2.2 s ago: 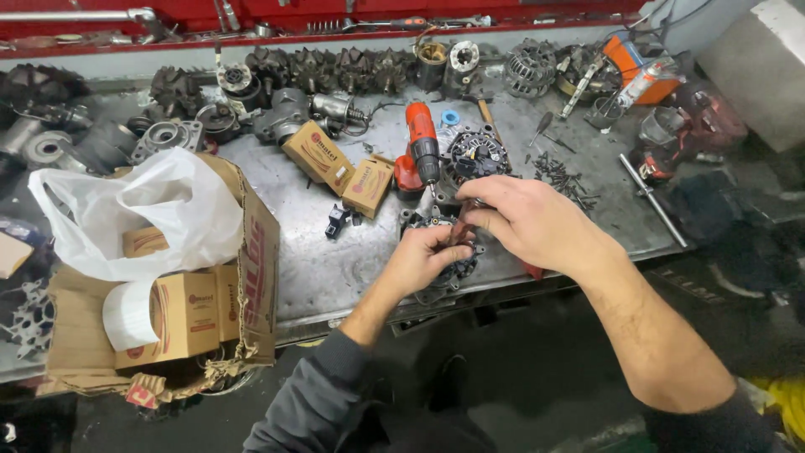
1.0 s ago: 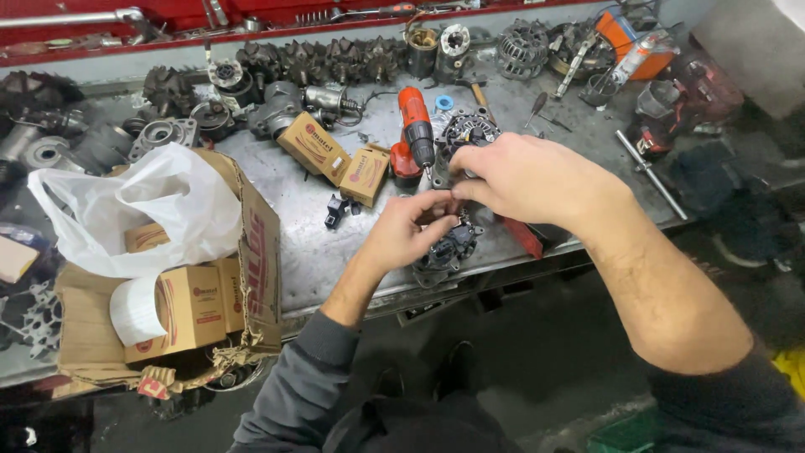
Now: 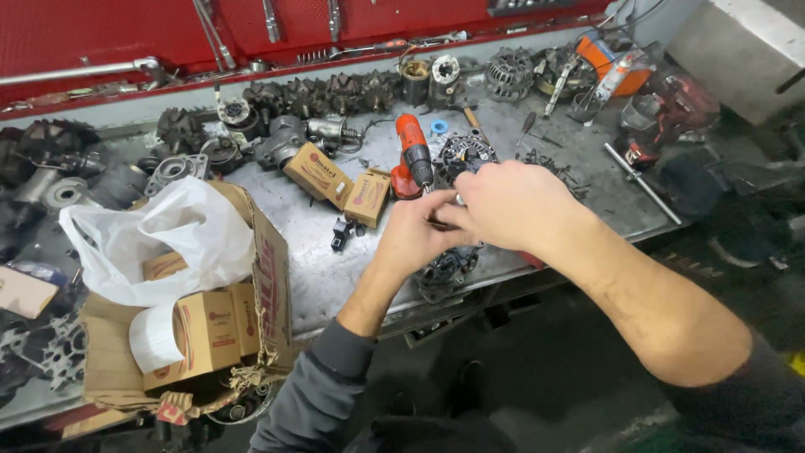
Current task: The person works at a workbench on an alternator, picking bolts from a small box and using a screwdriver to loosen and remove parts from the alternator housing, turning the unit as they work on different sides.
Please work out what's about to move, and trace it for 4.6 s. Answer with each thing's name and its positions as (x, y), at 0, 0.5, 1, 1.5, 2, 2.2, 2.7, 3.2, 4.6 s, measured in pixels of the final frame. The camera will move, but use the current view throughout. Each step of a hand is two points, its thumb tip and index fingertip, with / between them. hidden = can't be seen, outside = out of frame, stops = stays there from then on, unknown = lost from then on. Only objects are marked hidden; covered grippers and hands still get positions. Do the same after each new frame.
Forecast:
left hand: (475, 236)/(459, 220) (470, 236)/(464, 222) (470, 241)/(468, 223) (475, 239)/(470, 224) (473, 236)/(471, 220) (474, 234)/(468, 220) (476, 236)/(461, 228) (474, 231)/(463, 222) (482, 219)/(473, 194)
right hand: (447, 220)/(475, 204) (457, 216)/(471, 200) (453, 208)/(482, 199) (460, 209)/(490, 200) (463, 207)/(469, 192) (457, 203)/(479, 189) (458, 207)/(487, 199) (458, 212)/(468, 196) (460, 205)/(479, 196)

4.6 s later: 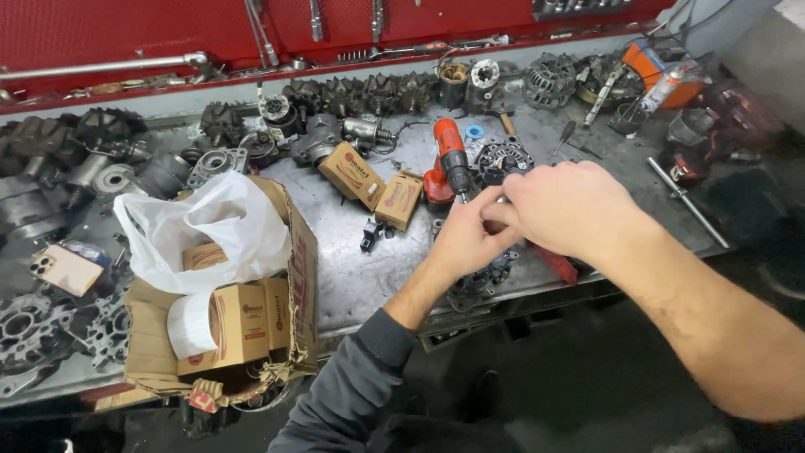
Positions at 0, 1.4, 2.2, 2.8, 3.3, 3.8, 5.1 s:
red-handled screwdriver: (496, 221) (497, 228) (502, 228) (522, 221) (537, 217) (537, 218) (528, 222)
left hand: (520, 227)/(512, 202) (522, 238)/(502, 222) (501, 246)/(498, 217) (537, 256)/(523, 235) (545, 248)/(522, 233) (545, 250)/(529, 230) (538, 245)/(529, 232)
right hand: (501, 213)/(521, 204) (490, 218)/(526, 205) (500, 224)/(526, 209) (532, 223)/(521, 191) (553, 216)/(545, 188) (551, 216)/(542, 188) (534, 204)/(560, 197)

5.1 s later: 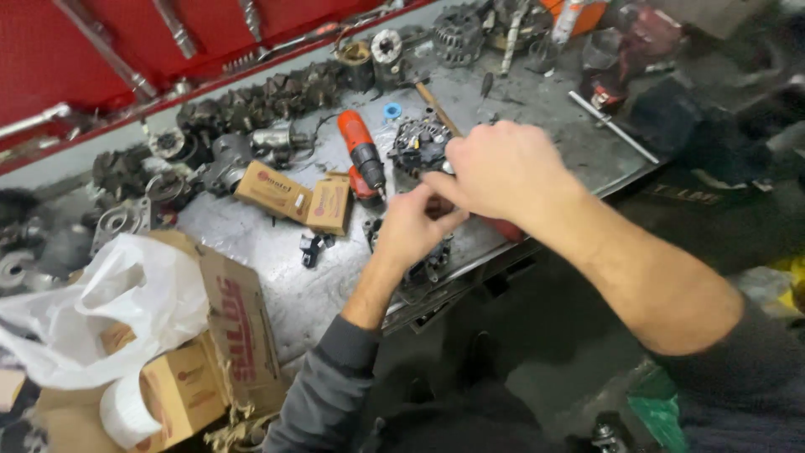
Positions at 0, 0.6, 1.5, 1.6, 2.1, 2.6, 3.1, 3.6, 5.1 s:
red-handled screwdriver: (441, 199) (435, 204) (428, 188) (426, 194) (420, 188) (423, 184) (433, 190) (439, 187) (450, 185)
left hand: (462, 217)/(451, 206) (461, 211)/(456, 199) (447, 198)/(439, 190) (450, 198)/(441, 187) (446, 194)/(434, 182) (451, 191)/(448, 181) (456, 200)/(449, 198) (466, 196)/(455, 189) (470, 201)/(451, 179)
right hand: (436, 183)/(463, 167) (441, 182)/(446, 170) (433, 186)/(428, 161) (419, 183)/(445, 168) (415, 183)/(443, 163) (420, 177)/(447, 166) (439, 193)/(425, 162) (436, 174)/(470, 163) (454, 188)/(459, 155)

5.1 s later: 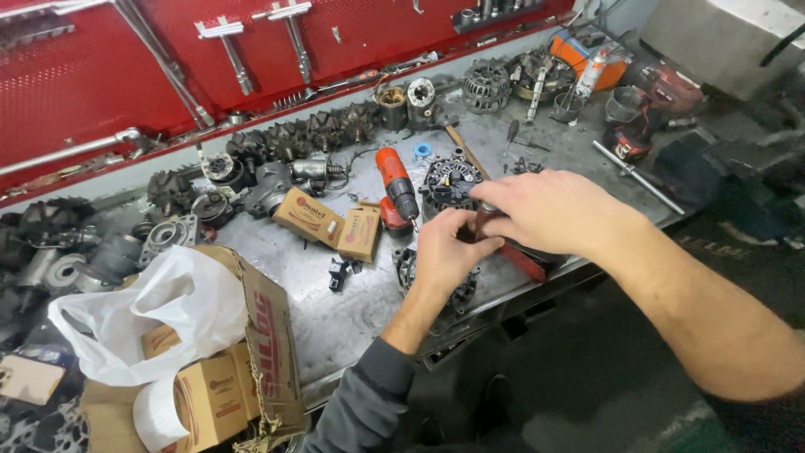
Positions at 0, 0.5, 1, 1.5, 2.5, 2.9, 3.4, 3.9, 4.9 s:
red-handled screwdriver: (482, 225) (475, 235) (476, 222) (469, 236) (480, 239) (469, 243) (471, 236) (469, 233) (480, 234)
left hand: (499, 242)/(482, 221) (491, 250)/(489, 234) (480, 256)/(471, 244) (483, 247)/(476, 232) (495, 256)/(491, 222) (485, 258)/(483, 238) (489, 251)/(482, 232) (478, 257)/(477, 242) (457, 308)/(439, 260)
right hand: (488, 228)/(492, 199) (481, 228)/(476, 212) (477, 224)/(486, 199) (461, 218)/(491, 210) (476, 230)/(479, 206) (466, 234)/(479, 214) (467, 223)/(498, 208) (470, 231)/(481, 212) (476, 180)/(486, 213)

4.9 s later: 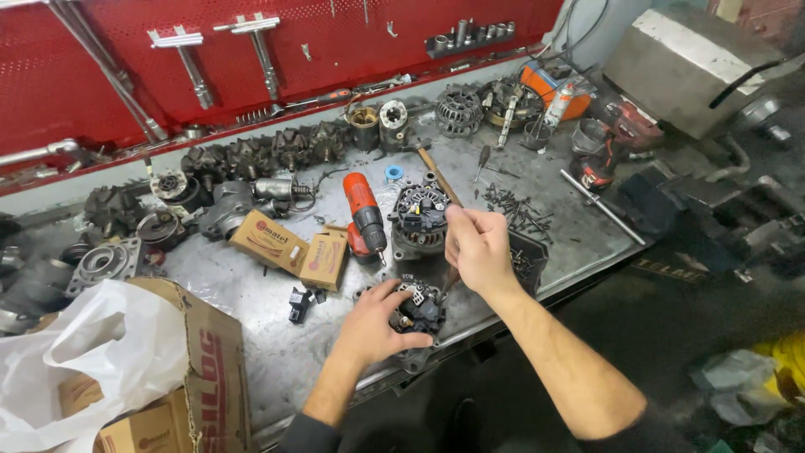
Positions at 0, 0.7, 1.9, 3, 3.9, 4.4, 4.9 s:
red-handled screwdriver: (450, 271) (435, 258) (439, 296) (427, 302) (417, 291) (359, 251) (354, 279)
left hand: (427, 345)/(409, 292) (429, 352)/(399, 291) (418, 340)/(421, 321) (419, 341)/(419, 323) (427, 344)/(391, 305) (419, 306)/(406, 275) (419, 294)/(425, 291)
right hand: (446, 214)/(456, 248) (437, 203)/(430, 237) (450, 244)/(455, 273) (419, 278)/(432, 256) (434, 286)/(415, 260) (408, 311)/(397, 272) (436, 286)/(434, 236)

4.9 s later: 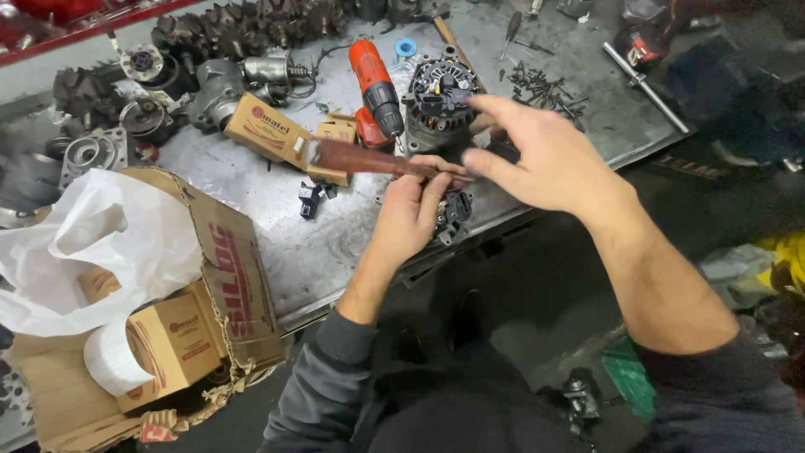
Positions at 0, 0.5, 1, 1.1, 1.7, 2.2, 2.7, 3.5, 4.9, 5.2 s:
red-handled screwdriver: (371, 161) (449, 153) (462, 170) (461, 171) (470, 175) (481, 161) (475, 164) (467, 167) (483, 170) (479, 170)
left hand: (446, 179)/(452, 176) (457, 202)/(450, 190) (461, 203)/(448, 198) (462, 203)/(448, 198) (462, 207)/(459, 198) (432, 209)/(425, 181) (420, 211)/(416, 175) (424, 213)/(415, 183) (428, 209)/(416, 180) (431, 208)/(417, 180)
right hand: (470, 167)/(469, 106) (446, 139)/(425, 78) (463, 156)/(449, 129) (464, 155)/(449, 131) (473, 165)/(467, 136) (477, 126)/(528, 117) (484, 138)/(487, 120) (476, 150)/(489, 121) (488, 154)/(517, 133) (480, 177)/(485, 151)

